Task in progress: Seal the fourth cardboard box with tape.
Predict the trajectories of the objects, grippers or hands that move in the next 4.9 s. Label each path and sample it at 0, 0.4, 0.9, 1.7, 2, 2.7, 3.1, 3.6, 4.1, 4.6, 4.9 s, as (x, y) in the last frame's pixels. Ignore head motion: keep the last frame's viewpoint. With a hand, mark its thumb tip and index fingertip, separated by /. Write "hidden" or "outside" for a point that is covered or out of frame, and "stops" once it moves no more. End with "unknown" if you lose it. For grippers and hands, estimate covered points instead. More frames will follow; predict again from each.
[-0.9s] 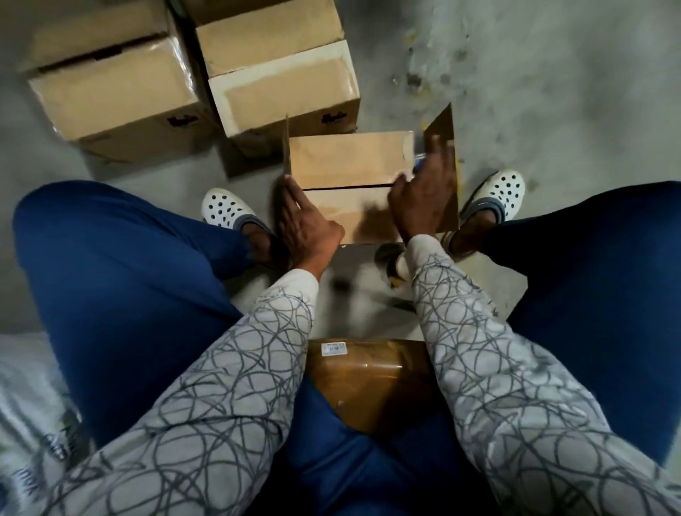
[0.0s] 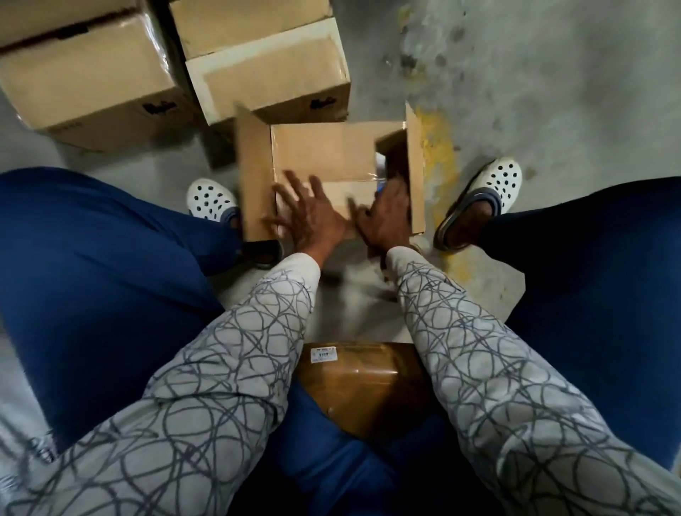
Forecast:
brown cardboard box with barcode label: (335, 181) (343, 181) (348, 185) (350, 179) (357, 181) (354, 177) (357, 175) (357, 176) (348, 161) (260, 84) outside
blue-handled knife: (380, 178) (408, 175) (376, 245) (371, 200) (356, 246) (399, 179) (422, 189) (441, 172) (450, 135) (426, 55) outside
left hand: (335, 212)/(316, 184) (317, 179)/(302, 184) (329, 193)/(320, 111) (303, 143)/(311, 96) (310, 123)/(324, 81) (315, 162)/(315, 155) (336, 168)/(326, 160) (313, 175)/(310, 174) (288, 165)/(276, 172) (150, 85)/(139, 70) outside
right hand: (357, 200)/(386, 191) (397, 187)/(408, 188) (361, 276)/(385, 271) (346, 264)/(382, 219) (379, 279)/(369, 236) (388, 209)/(402, 199) (398, 203)/(411, 205) (412, 187)/(434, 188) (423, 155)/(439, 153) (381, 83)/(405, 91) outside

